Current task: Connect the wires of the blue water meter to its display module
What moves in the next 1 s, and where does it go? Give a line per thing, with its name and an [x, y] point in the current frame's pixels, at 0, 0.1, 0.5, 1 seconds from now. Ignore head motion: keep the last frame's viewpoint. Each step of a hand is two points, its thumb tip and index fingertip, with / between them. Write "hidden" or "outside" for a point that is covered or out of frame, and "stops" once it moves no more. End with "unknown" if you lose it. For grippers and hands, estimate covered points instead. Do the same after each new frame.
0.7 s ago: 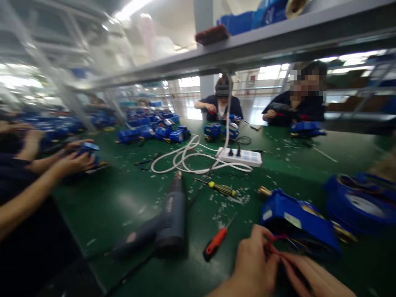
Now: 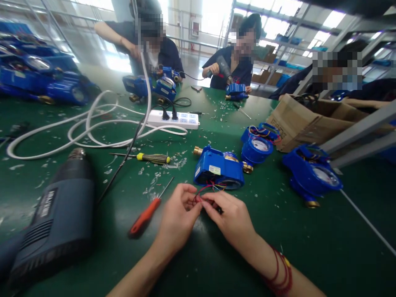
right hand: [205, 204]/[203, 200] [206, 202]/[203, 202] [213, 200]/[211, 202] [215, 198]/[214, 201]

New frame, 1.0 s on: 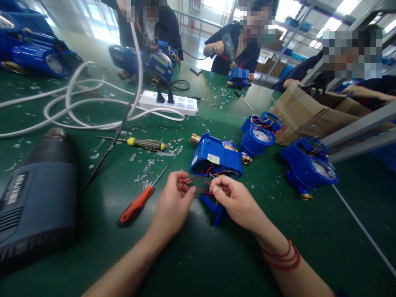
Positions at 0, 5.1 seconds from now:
blue display module with circuit board: [213, 208] [226, 208]
right hand: [213, 188]/[211, 192] [221, 212]/[231, 191]

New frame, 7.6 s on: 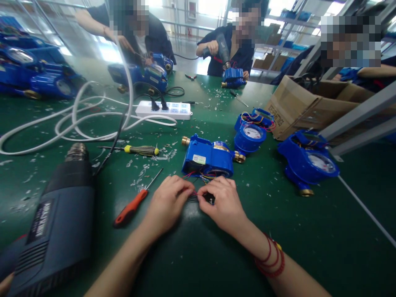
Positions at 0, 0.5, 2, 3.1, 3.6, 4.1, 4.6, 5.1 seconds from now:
left hand: [191, 189]/[194, 192] [192, 194]/[194, 191] [193, 196]/[196, 194] [194, 198]/[196, 201] [193, 197]/[195, 200] [193, 198]/[195, 199] [193, 200]/[193, 205] [187, 204]/[189, 207]
right hand: [201, 195]/[199, 198] [202, 194]/[200, 196] [203, 195]/[202, 197] [201, 196]/[198, 199] [201, 194]/[198, 197] [201, 195]/[198, 199] [202, 197]/[199, 202] [208, 190]/[206, 194]

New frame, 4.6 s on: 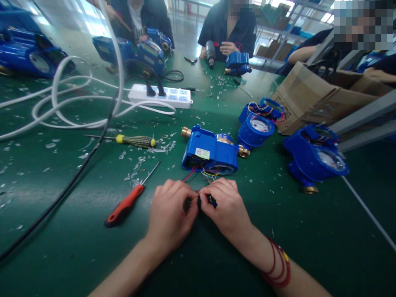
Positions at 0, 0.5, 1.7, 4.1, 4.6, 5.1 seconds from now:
thin colored meter wires: [199, 181] [195, 183] [198, 181] [208, 178] [198, 182] [197, 181]
left hand: [194, 198]/[194, 203] [188, 201]/[190, 205] [191, 192]/[191, 198] [201, 198]/[203, 194] [193, 191]/[197, 192] [192, 190]/[193, 195]
right hand: [204, 194]/[201, 200] [211, 187]/[208, 192] [201, 194]/[198, 195] unknown

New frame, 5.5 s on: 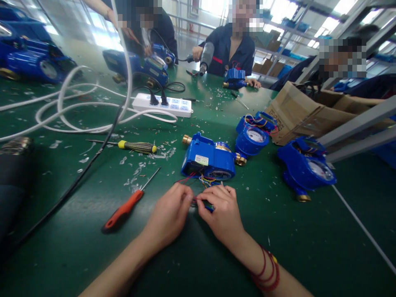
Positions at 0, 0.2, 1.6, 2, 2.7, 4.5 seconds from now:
blue display module with circuit board: [209, 206] [211, 205] [210, 205] [211, 204] [214, 201] [194, 209]
left hand: [191, 194]/[192, 200] [192, 197]/[193, 197] [196, 200]/[198, 201] [194, 198]/[196, 200] [166, 178]/[166, 189] [197, 223]/[201, 196]

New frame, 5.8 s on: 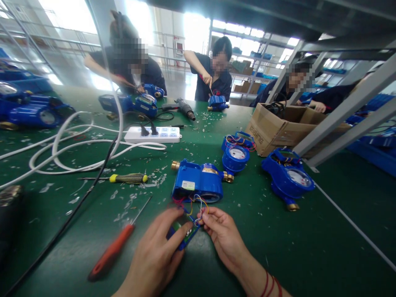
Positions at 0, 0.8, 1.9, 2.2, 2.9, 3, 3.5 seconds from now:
blue display module with circuit board: [184, 233] [185, 233] [184, 235] [191, 227] [193, 229] stops
left hand: [174, 242]/[191, 226] [174, 242]/[190, 226] [188, 233]/[190, 220] [195, 223]/[196, 223] stops
right hand: [204, 214]/[202, 212] [204, 214]/[203, 214] [205, 210]/[200, 218] [204, 210]/[198, 218] [205, 222]/[200, 216] [204, 221]/[200, 215] [204, 221]/[198, 220]

